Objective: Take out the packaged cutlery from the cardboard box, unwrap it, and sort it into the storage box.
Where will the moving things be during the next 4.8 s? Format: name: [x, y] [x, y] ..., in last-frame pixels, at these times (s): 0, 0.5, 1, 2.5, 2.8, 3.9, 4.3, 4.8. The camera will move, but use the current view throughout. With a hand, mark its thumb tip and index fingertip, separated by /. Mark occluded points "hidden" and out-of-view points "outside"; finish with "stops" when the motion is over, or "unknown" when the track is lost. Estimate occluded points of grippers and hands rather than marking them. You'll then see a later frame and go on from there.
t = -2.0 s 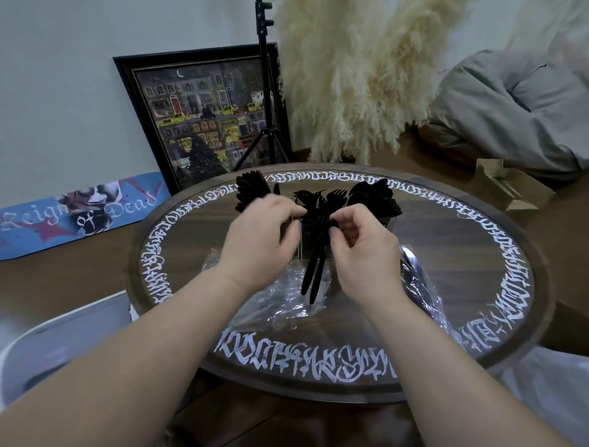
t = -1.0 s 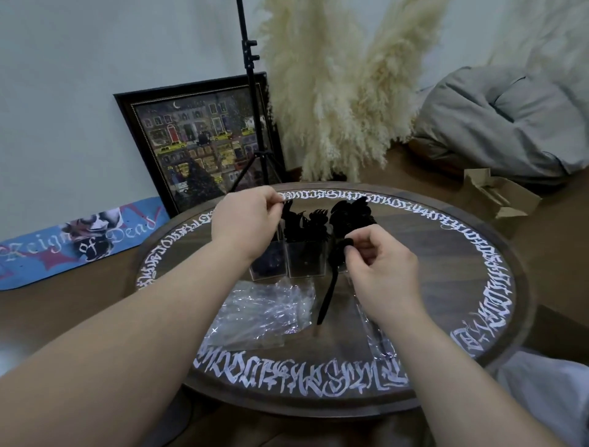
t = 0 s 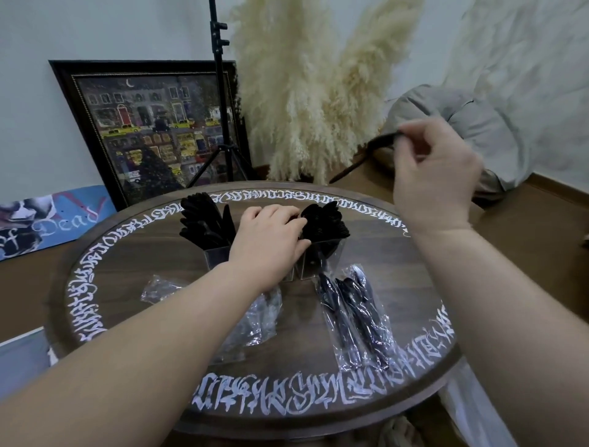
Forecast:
black plastic spoon: [366, 155] [318, 218] hidden hidden hidden hidden hidden hidden
clear plastic cutlery wrapper: [364, 318] [364, 318] [364, 318] [371, 333] [391, 325] [380, 339] [278, 375] [223, 372]
left hand: [306, 239]/[302, 220] [305, 241]/[297, 229] [253, 289]/[260, 287] [361, 372]/[359, 326] [366, 367]/[365, 324] [342, 323]/[341, 297] [276, 343]/[259, 352] [237, 340]/[218, 346]
right hand: [404, 135]/[394, 129] [330, 198]/[317, 194] [341, 254]/[347, 227] [371, 342]/[391, 350] [391, 327]/[399, 333] [394, 325]/[387, 330] [292, 346]/[280, 334] [267, 330]/[259, 313]

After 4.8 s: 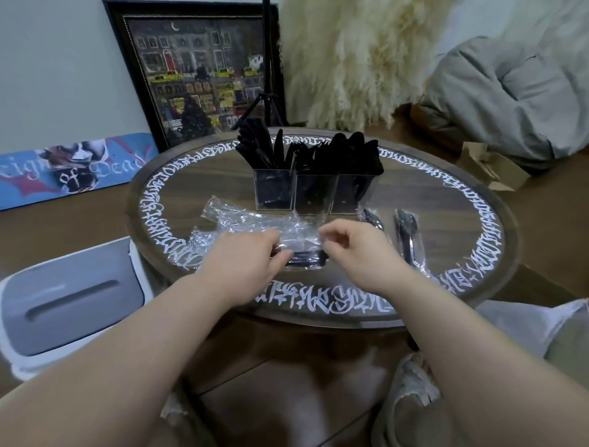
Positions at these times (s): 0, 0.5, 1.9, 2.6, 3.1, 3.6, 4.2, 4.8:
clear plastic cutlery wrapper: [290, 255] [287, 255] [285, 236] [292, 218] [290, 217] [287, 218] [271, 237] hidden
black plastic knife: hidden hidden hidden [295, 217] [291, 216] [295, 217] [338, 217] [316, 213]
black plastic fork: hidden hidden hidden hidden hidden hidden [338, 218] [319, 217]
black plastic spoon: hidden hidden hidden hidden hidden hidden [335, 220] [319, 219]
left hand: [293, 244]/[275, 250] [292, 242]/[273, 254] [282, 222]/[269, 237] [233, 211]/[235, 188] [243, 214]/[241, 206] [235, 209]/[238, 197] [280, 252]/[282, 236] [296, 197]/[298, 207]
right hand: [320, 238]/[311, 226] [304, 239]/[300, 242] [327, 219]/[315, 222] [341, 215]/[334, 209] [337, 215]/[334, 211] [341, 214]/[341, 213] [379, 210]/[373, 209] [359, 239]/[362, 231]

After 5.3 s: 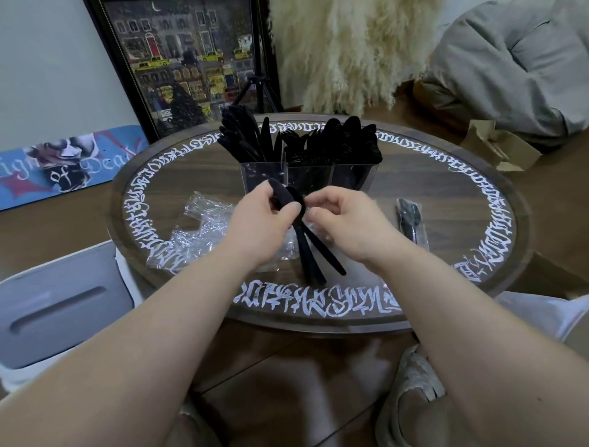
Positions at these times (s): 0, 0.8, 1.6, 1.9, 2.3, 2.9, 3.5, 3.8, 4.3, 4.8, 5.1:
black plastic knife: [306, 229] [259, 222] [252, 131] [260, 144] [264, 154] hidden hidden hidden hidden hidden hidden
black plastic fork: [305, 244] [334, 230] [320, 208] [322, 205] [319, 206] [323, 208] [322, 211] [297, 102] [303, 129] hidden hidden
black plastic spoon: [306, 241] [310, 226] [303, 199] [306, 198] [302, 199] [306, 202] [304, 208] [324, 196] [342, 188] [352, 190] [339, 160]
left hand: [295, 202]/[293, 200] [259, 184]/[274, 180] [243, 111]/[245, 126] [256, 137]/[254, 152] [264, 152]/[265, 158] [251, 179]/[243, 166] [302, 175]/[323, 164] [284, 60]/[291, 51] [300, 98]/[303, 95] [350, 136]/[345, 131] [348, 122]/[355, 112]
right hand: [308, 209]/[300, 205] [322, 193]/[319, 196] [321, 170]/[321, 176] [321, 170]/[323, 175] [317, 172]/[317, 178] [322, 174]/[320, 179] [317, 179]/[311, 179] [343, 161]/[338, 151] [373, 152]/[365, 154] [368, 156]/[359, 150] [374, 143]/[377, 129]

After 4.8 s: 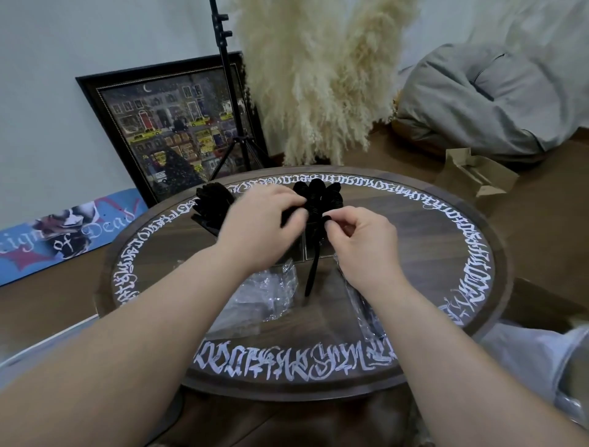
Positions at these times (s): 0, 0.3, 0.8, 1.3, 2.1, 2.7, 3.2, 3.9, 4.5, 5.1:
black plastic spoon: [317, 253] [299, 228] [308, 158] hidden hidden hidden hidden hidden hidden hidden
clear plastic cutlery wrapper: [385, 277] [385, 277] [385, 277] [385, 277] [403, 251] [304, 318] [252, 298] [244, 294] [247, 281] [253, 280]
left hand: [306, 206]/[305, 198] [302, 194]/[308, 184] [300, 122]/[303, 125] [328, 194]/[323, 178] [380, 286]/[373, 251] [298, 302]/[278, 314] [245, 285]/[231, 305] [236, 279]/[219, 299] [232, 272]/[219, 287] [239, 279]/[232, 289]
right hand: [327, 220]/[318, 215] [329, 210]/[329, 199] [355, 215]/[347, 210] [378, 229]/[375, 220] [409, 263]/[416, 265] [346, 290]/[333, 291] [306, 282]/[297, 288] [284, 274]/[275, 274] [301, 259]/[289, 254] [301, 266]/[288, 274]

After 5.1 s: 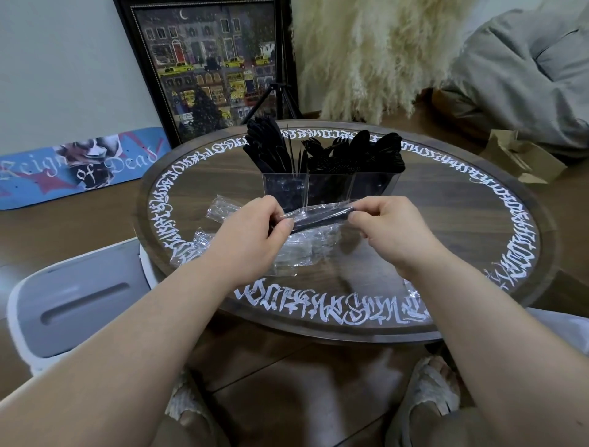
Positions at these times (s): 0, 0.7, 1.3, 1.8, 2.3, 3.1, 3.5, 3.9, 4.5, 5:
clear plastic cutlery wrapper: [304, 219] [304, 219] [282, 234] hidden hidden hidden hidden hidden hidden hidden
black plastic knife: hidden [310, 219] [342, 216] [319, 200] [316, 225] [278, 137] [280, 99] hidden hidden hidden
black plastic fork: hidden hidden [342, 217] [325, 201] [322, 232] [347, 206] [348, 171] [347, 168] [326, 75] [328, 140]
black plastic spoon: hidden hidden [340, 218] [323, 199] [322, 227] [356, 201] [365, 162] [366, 157] [376, 134] [390, 152]
left hand: [291, 215]/[282, 224] [257, 217]/[269, 209] [293, 243]/[300, 222] [315, 197]/[313, 215] [317, 202]/[324, 202] [274, 112]/[270, 121] [276, 61]/[267, 45] [303, 123]/[301, 125] [315, 27]/[318, 26] [334, 105]/[333, 112]
right hand: [353, 213]/[341, 218] [355, 212]/[355, 214] [381, 208]/[383, 210] [371, 220]/[371, 217] [329, 208]/[327, 199] [365, 169]/[357, 164] [381, 127]/[380, 108] [376, 130]/[372, 118] [393, 110]/[386, 88] [403, 131]/[395, 119]

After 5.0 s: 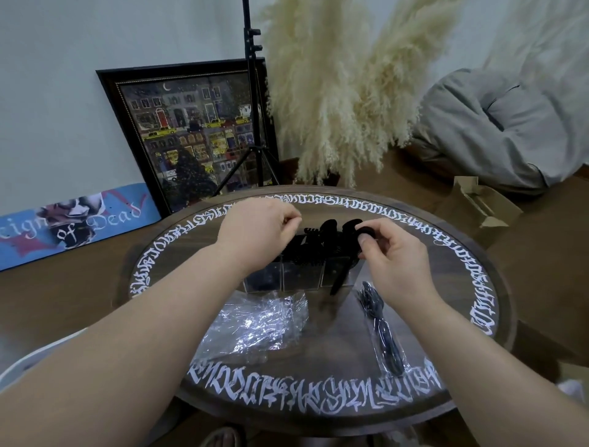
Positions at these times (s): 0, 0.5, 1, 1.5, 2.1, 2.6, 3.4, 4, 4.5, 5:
black plastic spoon: [350, 258] [387, 208] [368, 205] [354, 224] [351, 237] hidden hidden hidden hidden hidden
wrapped black cutlery set: [381, 328] [381, 328] [381, 328] [381, 328] [381, 328] [381, 328] [376, 325] [343, 319] [299, 344] [293, 336]
left hand: [299, 214]/[300, 214] [355, 251]/[339, 205] [346, 251]/[338, 216] [345, 250]/[338, 216] [344, 249]/[339, 216] [344, 250]/[340, 218] [352, 329]/[349, 303] [351, 329]/[340, 300] [305, 354]/[292, 349] [303, 350]/[295, 336]
right hand: [361, 237]/[352, 233] [417, 178]/[410, 168] [391, 178]/[382, 172] [370, 210]/[362, 207] [345, 230]/[339, 212] [344, 245]/[347, 212] [380, 346]/[402, 345] [364, 339]/[370, 336] [346, 342]/[334, 331] [322, 343]/[319, 349]

